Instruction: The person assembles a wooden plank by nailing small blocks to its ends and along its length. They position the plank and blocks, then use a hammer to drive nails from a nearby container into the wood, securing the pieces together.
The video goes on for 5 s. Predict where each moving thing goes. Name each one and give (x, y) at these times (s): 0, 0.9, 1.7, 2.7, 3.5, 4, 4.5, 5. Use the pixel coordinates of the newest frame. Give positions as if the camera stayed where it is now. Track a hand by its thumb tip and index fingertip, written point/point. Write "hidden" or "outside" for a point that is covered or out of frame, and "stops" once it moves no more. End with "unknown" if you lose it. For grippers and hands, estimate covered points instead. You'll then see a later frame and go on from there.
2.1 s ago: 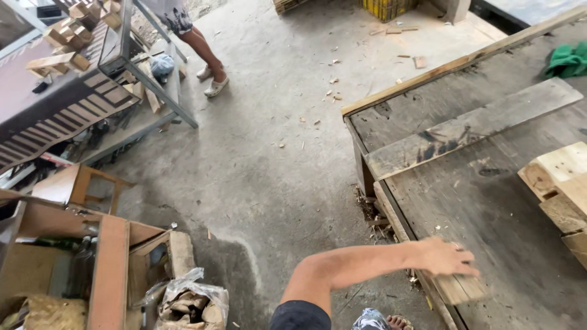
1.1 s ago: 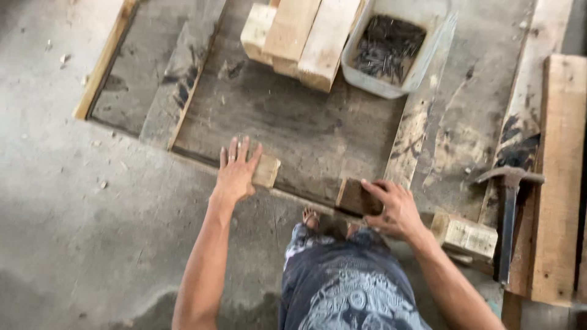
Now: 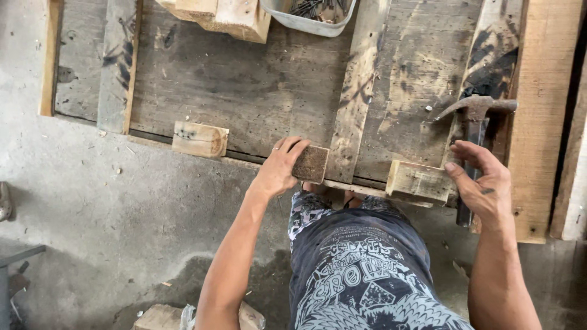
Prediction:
brown wooden plank: (541, 105) (541, 105) (540, 90) (551, 102) (501, 123) (375, 120) (353, 130) (325, 146)
left hand: (293, 178)/(308, 142) (312, 176)/(305, 130) (305, 180)/(305, 135) (310, 178)/(306, 133) (314, 180)/(312, 123) (251, 30)/outside (214, 59)/(271, 19) (196, 135)/(217, 117)
right hand: (449, 166)/(460, 144) (464, 148)/(482, 128) (504, 145)/(555, 126) (511, 136)/(572, 118) (530, 161)/(471, 147) (452, 159)/(433, 156) (439, 168)/(429, 153) (440, 154)/(425, 141)

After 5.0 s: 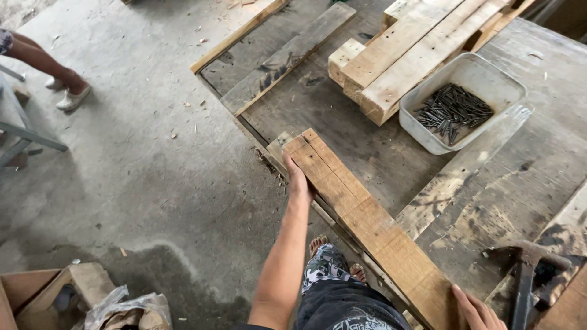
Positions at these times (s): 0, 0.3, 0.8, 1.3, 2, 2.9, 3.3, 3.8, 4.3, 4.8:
brown wooden plank: (371, 229) (361, 225) (351, 225) (347, 229) (353, 232) (353, 236) (360, 242) (358, 241) (372, 243) (372, 243)
claw hammer: (526, 280) (526, 280) (526, 280) (526, 280) (526, 280) (544, 314) (525, 299) (570, 322) outside outside
left hand: (282, 154)/(300, 153) (274, 145)/(262, 139) (277, 156)/(254, 147) (400, 328)/(444, 295) (405, 320)/(447, 291) (402, 320)/(447, 293) (402, 321)/(446, 293) (402, 321)/(446, 294) (434, 210)/(447, 186) (424, 139)/(428, 130)
right hand: (464, 310)/(456, 288) (407, 307)/(425, 257) (420, 329)/(458, 276) outside outside outside (479, 322)/(518, 323) outside outside outside

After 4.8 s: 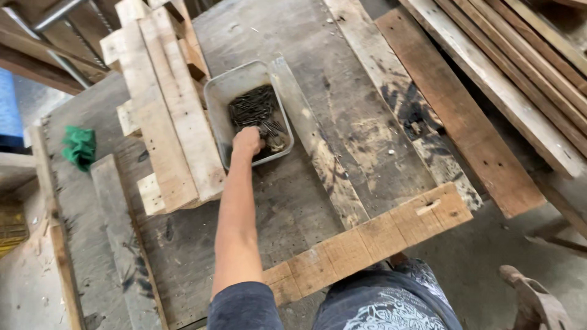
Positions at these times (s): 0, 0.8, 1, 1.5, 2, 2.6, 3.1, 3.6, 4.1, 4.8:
claw hammer: (534, 303) (504, 278) (501, 287) (503, 294) (538, 309) (571, 303) (574, 298) (576, 295) (579, 293) (563, 243)
handful of nails: hidden (234, 134) (237, 137) (235, 145) (349, 217) (407, 260) (421, 218) (420, 218) (429, 221) (432, 222)
left hand: (265, 142)/(258, 134) (233, 125)/(234, 124) (234, 126)/(235, 123) (232, 132)/(234, 135) (344, 208)/(347, 202) (418, 247)/(416, 247) (437, 214)/(432, 208) (434, 218)/(431, 210) (446, 216)/(445, 210) (446, 216)/(449, 212)
right hand: (510, 299)/(524, 303) (478, 289)/(494, 292) (476, 299)/(491, 301) (475, 310)/(485, 311) (513, 314)/(518, 305) (549, 314)/(551, 310) (552, 310)/(553, 304) (553, 307)/(557, 304) (557, 305)/(559, 300) (539, 263)/(546, 242)

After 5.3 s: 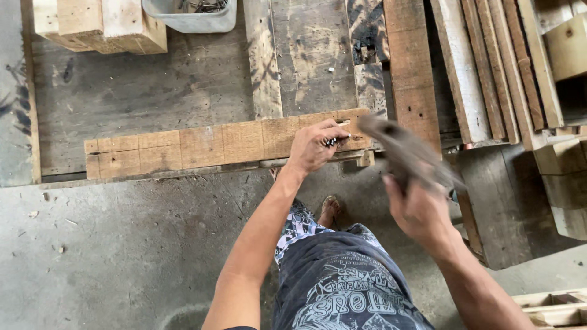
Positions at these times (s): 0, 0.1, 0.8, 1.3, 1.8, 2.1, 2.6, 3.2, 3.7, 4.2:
brown wooden plank: (228, 144) (228, 144) (237, 148) (244, 146) (247, 144) (240, 141) (233, 140) (226, 139) (220, 141) (216, 140)
claw hammer: (404, 163) (389, 162) (407, 230) (398, 223) (393, 197) (397, 183) (409, 178) (423, 162) (497, 156) (523, 164)
left hand: (338, 143)/(348, 136) (341, 142)/(347, 135) (313, 164)/(313, 111) (314, 161)/(312, 112) (321, 162)/(317, 113) (322, 160)/(319, 112) (325, 160)/(324, 114) (331, 161)/(326, 112) stops
right hand: (386, 181)/(405, 171) (383, 183)/(399, 175) (395, 238)/(397, 243) (386, 229)/(386, 232) (382, 202)/(381, 205) (384, 194)/(384, 194) (396, 192)/(396, 190) (404, 183)/(414, 175) (467, 192)/(469, 174) (490, 185)/(476, 176)

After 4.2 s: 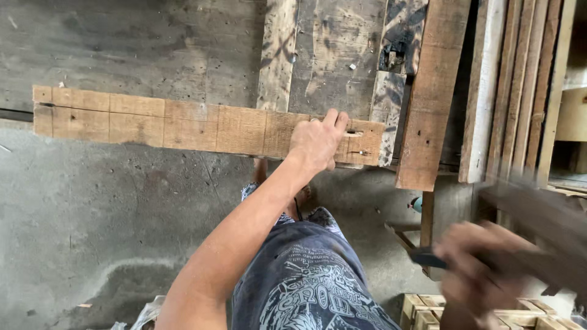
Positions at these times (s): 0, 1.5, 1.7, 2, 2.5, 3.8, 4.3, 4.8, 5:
brown wooden plank: (209, 126) (207, 122) (208, 124) (206, 124) (206, 121) (207, 119) (216, 126) (223, 131) (223, 131)
claw hammer: (523, 243) (410, 177) (519, 276) (392, 183) (378, 183) (379, 176) (368, 176) (362, 184) (365, 189)
handful of nails: hidden hidden hidden hidden hidden hidden (306, 134) (293, 135) (310, 124)
left hand: (331, 168)/(338, 113) (333, 157)/(342, 114) (333, 164)/(337, 113) (335, 143)/(343, 106) (336, 142)/(343, 112) (334, 133)/(343, 107) (319, 145)/(320, 129) (312, 134)/(315, 124) (318, 120)/(321, 113)
right hand: (484, 252)/(473, 238) (392, 207)/(401, 201) (539, 276)/(561, 269) (380, 202)/(391, 193) (380, 216)/(391, 201) (363, 195)/(378, 178) (354, 195)/(367, 183) (350, 201)/(361, 185) (350, 207)/(359, 194)

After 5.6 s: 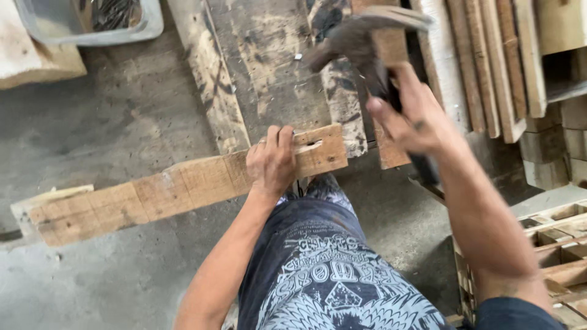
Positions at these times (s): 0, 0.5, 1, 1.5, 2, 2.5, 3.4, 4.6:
claw hammer: (376, 73) (314, 79) (403, 95) (428, 148) (422, 160) (407, 151) (445, 118) (544, 199)
handful of nails: hidden hidden (278, 149) (308, 149) (310, 151) (312, 146) (283, 133) (287, 129)
left hand: (289, 137)/(287, 131) (287, 135)/(287, 127) (294, 133)/(290, 128) (318, 142)/(320, 132) (317, 144)/(324, 135) (317, 144)/(324, 132) (286, 120)/(284, 107) (289, 115)/(285, 104)
right hand: (371, 99)/(380, 83) (328, 96)/(325, 88) (399, 125)/(405, 100) (419, 175)/(425, 152) (402, 180)/(417, 155) (396, 171)/(405, 145) (438, 161)/(451, 131) (537, 199)/(577, 159)

